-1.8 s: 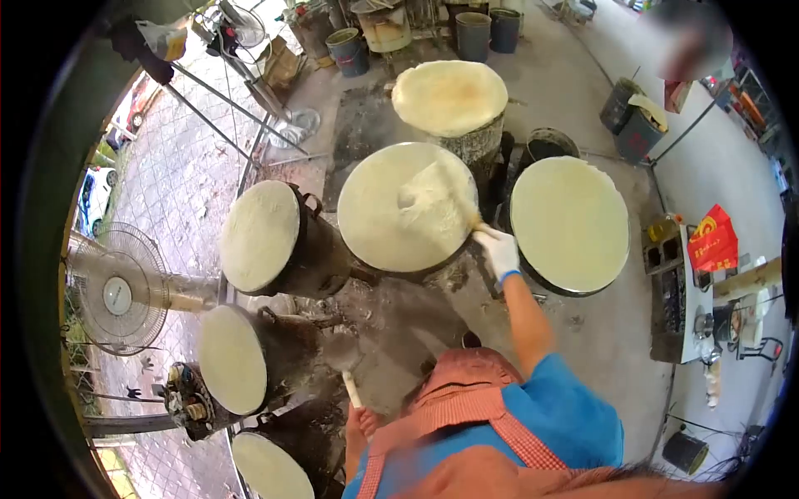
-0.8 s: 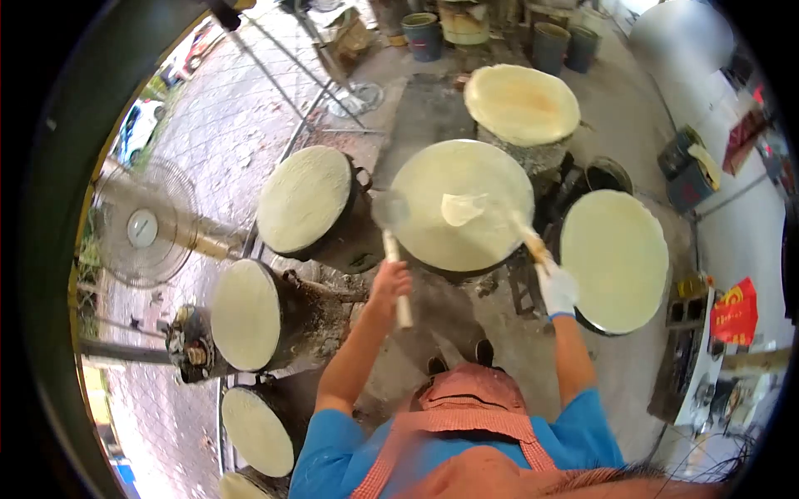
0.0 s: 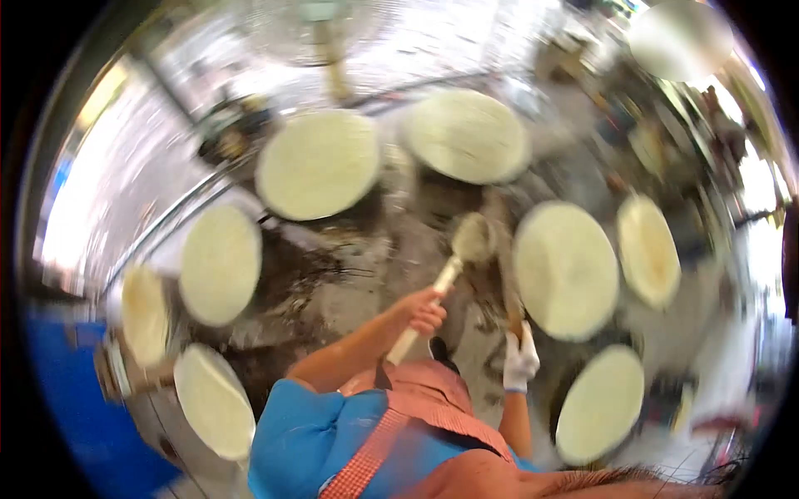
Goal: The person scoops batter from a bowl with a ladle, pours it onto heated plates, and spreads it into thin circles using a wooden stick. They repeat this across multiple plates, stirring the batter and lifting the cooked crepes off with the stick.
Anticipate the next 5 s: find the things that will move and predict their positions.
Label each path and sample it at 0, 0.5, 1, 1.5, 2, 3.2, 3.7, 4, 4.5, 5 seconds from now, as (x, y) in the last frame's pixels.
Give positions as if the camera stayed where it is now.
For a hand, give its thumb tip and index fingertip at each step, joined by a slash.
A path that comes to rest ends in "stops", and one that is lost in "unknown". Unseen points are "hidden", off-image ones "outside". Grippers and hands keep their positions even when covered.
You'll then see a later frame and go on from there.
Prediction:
metal ladle with pale handle: (444, 279) (335, 440) outside (308, 495) (270, 475) outside hidden outside (248, 485) (197, 412)
long flat wooden stick: (508, 281) (291, 302) (254, 472) hidden hidden outside outside outside (264, 434) (206, 381)
large thin cooked crepe: (215, 402) (215, 402) (215, 402) (120, 362) (150, 312) (143, 317) stops
left hand: (438, 291)/(451, 288) (344, 445)/(348, 442) outside (319, 495)/(315, 495) (275, 473)/(276, 476) outside unknown
right hand: (514, 333)/(527, 323) (344, 324)/(344, 305) (246, 437)/(240, 431) (84, 339)/(87, 333) (157, 284)/(159, 283) (298, 486)/(291, 473) outside outside (293, 410)/(292, 394) (240, 370)/(232, 364)

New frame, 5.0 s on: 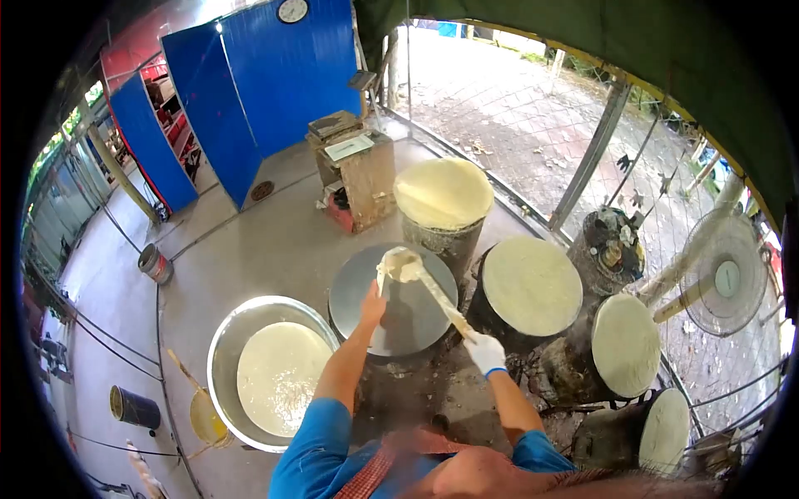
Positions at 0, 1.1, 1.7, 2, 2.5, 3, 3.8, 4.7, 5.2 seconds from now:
metal ladle with pale handle: (382, 277) (320, 357) (317, 377) (309, 400) (315, 421) (318, 436) (314, 459) (299, 469) (318, 457)
long flat wooden stick: (441, 299) (433, 281) (397, 288) (389, 292) (391, 301) (398, 304) (434, 337) (411, 366) (444, 320)
left hand: (379, 299)/(373, 277) (318, 394)/(309, 371) (321, 410)/(309, 391) (325, 422)/(307, 408) (336, 447)/(322, 432) (341, 453)/(327, 442) (336, 481)/(318, 468) (310, 491)/(309, 490) (329, 479)/(327, 478)
right hand: (469, 342)/(470, 329) (433, 323)/(433, 318) (434, 311)/(430, 308) (427, 312)/(423, 310) (440, 309)/(433, 310) (443, 298)/(435, 299) (498, 332)/(483, 330) (426, 397)/(432, 393) (460, 358)/(463, 355)

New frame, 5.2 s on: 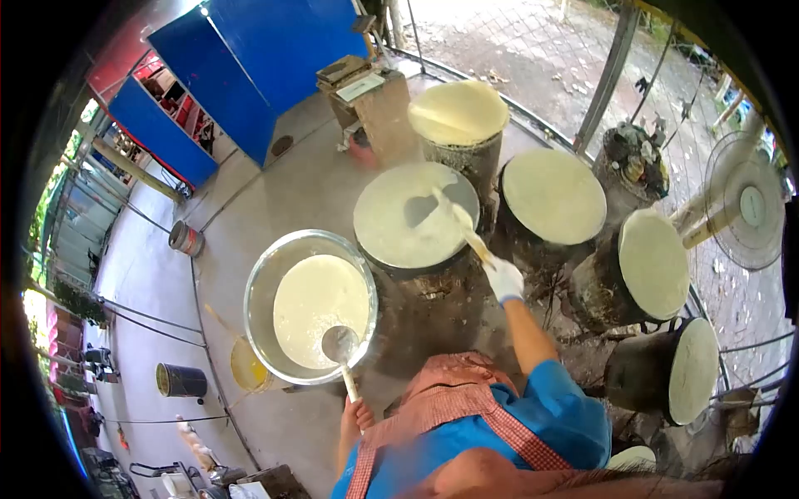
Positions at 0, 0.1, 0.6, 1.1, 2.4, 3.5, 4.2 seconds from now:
metal ladle with pale handle: (347, 375) (354, 371) (368, 353) (371, 358) (359, 283) (409, 296) hidden
long flat wooden stick: (464, 227) (449, 233) (457, 247) (438, 223) (459, 204) (486, 286) hidden
left hand: (358, 398)/(356, 398) (362, 390)/(361, 392) (377, 376)/(374, 385) (374, 375)/(372, 386) (362, 294)/(359, 300) (403, 314)/(416, 303) (545, 345)/(555, 356)
right hand: (484, 264)/(487, 263) (464, 262)/(467, 260) (493, 284)/(493, 276) (456, 241)/(455, 236) (492, 241)/(493, 231) (504, 347)/(521, 332) (741, 240)/(734, 211)

